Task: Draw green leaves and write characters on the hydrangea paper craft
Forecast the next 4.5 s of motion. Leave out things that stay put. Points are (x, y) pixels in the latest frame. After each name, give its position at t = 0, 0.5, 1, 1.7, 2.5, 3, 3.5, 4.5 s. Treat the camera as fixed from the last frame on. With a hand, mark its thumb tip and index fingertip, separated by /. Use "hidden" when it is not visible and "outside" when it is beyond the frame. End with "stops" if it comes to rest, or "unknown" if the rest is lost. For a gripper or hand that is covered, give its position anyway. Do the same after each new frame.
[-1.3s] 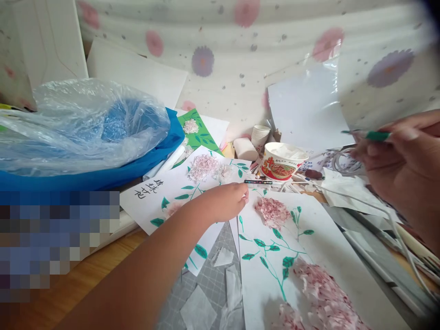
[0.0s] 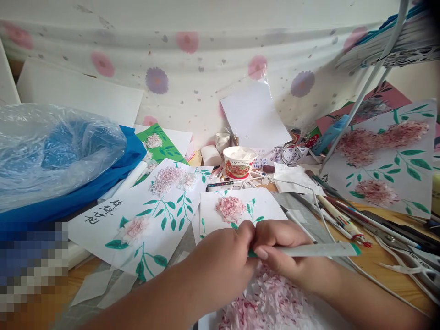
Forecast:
white marker with green ends: (306, 250) (328, 218) (311, 217) (287, 215) stops
white brush pen with black tip: hidden (300, 225) (273, 219) (220, 206) (225, 209) (224, 208) stops
left hand: (255, 254)/(247, 252) (214, 195)/(210, 187) (207, 209)/(210, 192) (211, 216)/(210, 198) (210, 217)/(211, 197) unknown
right hand: (255, 253)/(272, 265) (305, 198)/(295, 199) (304, 215)/(284, 207) (206, 210)/(208, 223) (209, 222)/(213, 222) (209, 226)/(214, 223) (206, 223)/(213, 220) (206, 223)/(214, 220)

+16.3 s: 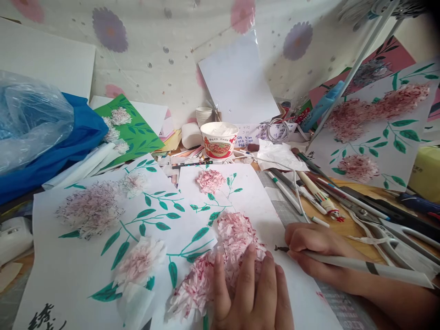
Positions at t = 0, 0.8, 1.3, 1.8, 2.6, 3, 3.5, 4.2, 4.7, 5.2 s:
white brush pen with black tip: (355, 265) (355, 265) (354, 264) (355, 258) (356, 263) (356, 255) (356, 261) (355, 262) (365, 238) (349, 260)
left hand: (273, 290)/(281, 273) (273, 288)/(281, 272) (273, 289)/(281, 273) (273, 284)/(280, 271) (273, 287)/(280, 271) (275, 290)/(281, 273) (273, 288)/(280, 272) (275, 294)/(282, 272) (280, 303)/(284, 274) (279, 294)/(284, 276)
right hand: (293, 250)/(309, 263) (294, 254)/(309, 267) (293, 255)/(308, 267) (296, 252)/(312, 262) (294, 254)/(310, 261) (297, 248)/(313, 257) (294, 257)/(310, 264) (294, 257)/(312, 267) (301, 240)/(316, 252) (294, 246)/(288, 247)

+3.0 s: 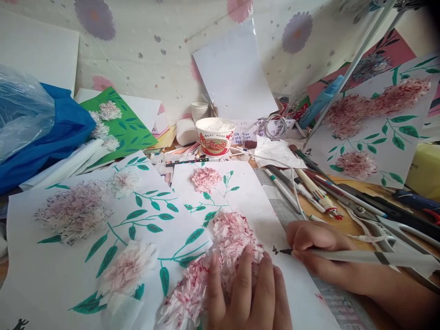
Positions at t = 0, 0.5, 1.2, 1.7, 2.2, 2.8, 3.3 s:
white brush pen with black tip: (359, 257) (359, 263) (358, 265) (368, 240) (352, 263) (335, 258) (356, 254)
left hand: (274, 295)/(280, 276) (271, 292)/(278, 274) (274, 299)/(280, 275) (278, 309)/(282, 276) (278, 300)/(283, 279) (305, 324)/(301, 300) (304, 325)/(305, 306)
right hand: (296, 250)/(313, 259) (293, 259)/(310, 267) (293, 259)/(312, 269) (300, 242)/(317, 253) (293, 247)/(287, 249) (294, 248)/(298, 252) (294, 251)/(314, 262)

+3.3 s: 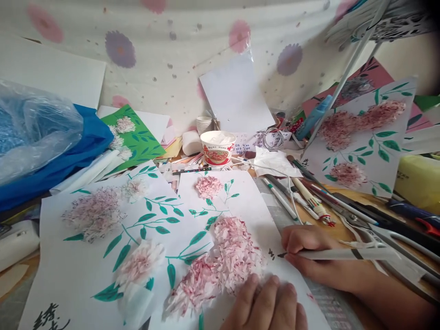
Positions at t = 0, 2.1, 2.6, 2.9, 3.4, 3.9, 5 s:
white brush pen with black tip: (338, 254) (314, 257) (326, 254) (338, 253) (332, 255) (334, 259) (331, 249)
left hand: (293, 319)/(297, 304) (293, 313)/(284, 289) unknown
right hand: (287, 253)/(304, 262) (286, 255)/(294, 265) (286, 252)/(297, 263) (286, 254)/(300, 262) (281, 258)/(293, 266) (282, 255)/(302, 266) (282, 248)/(297, 256)

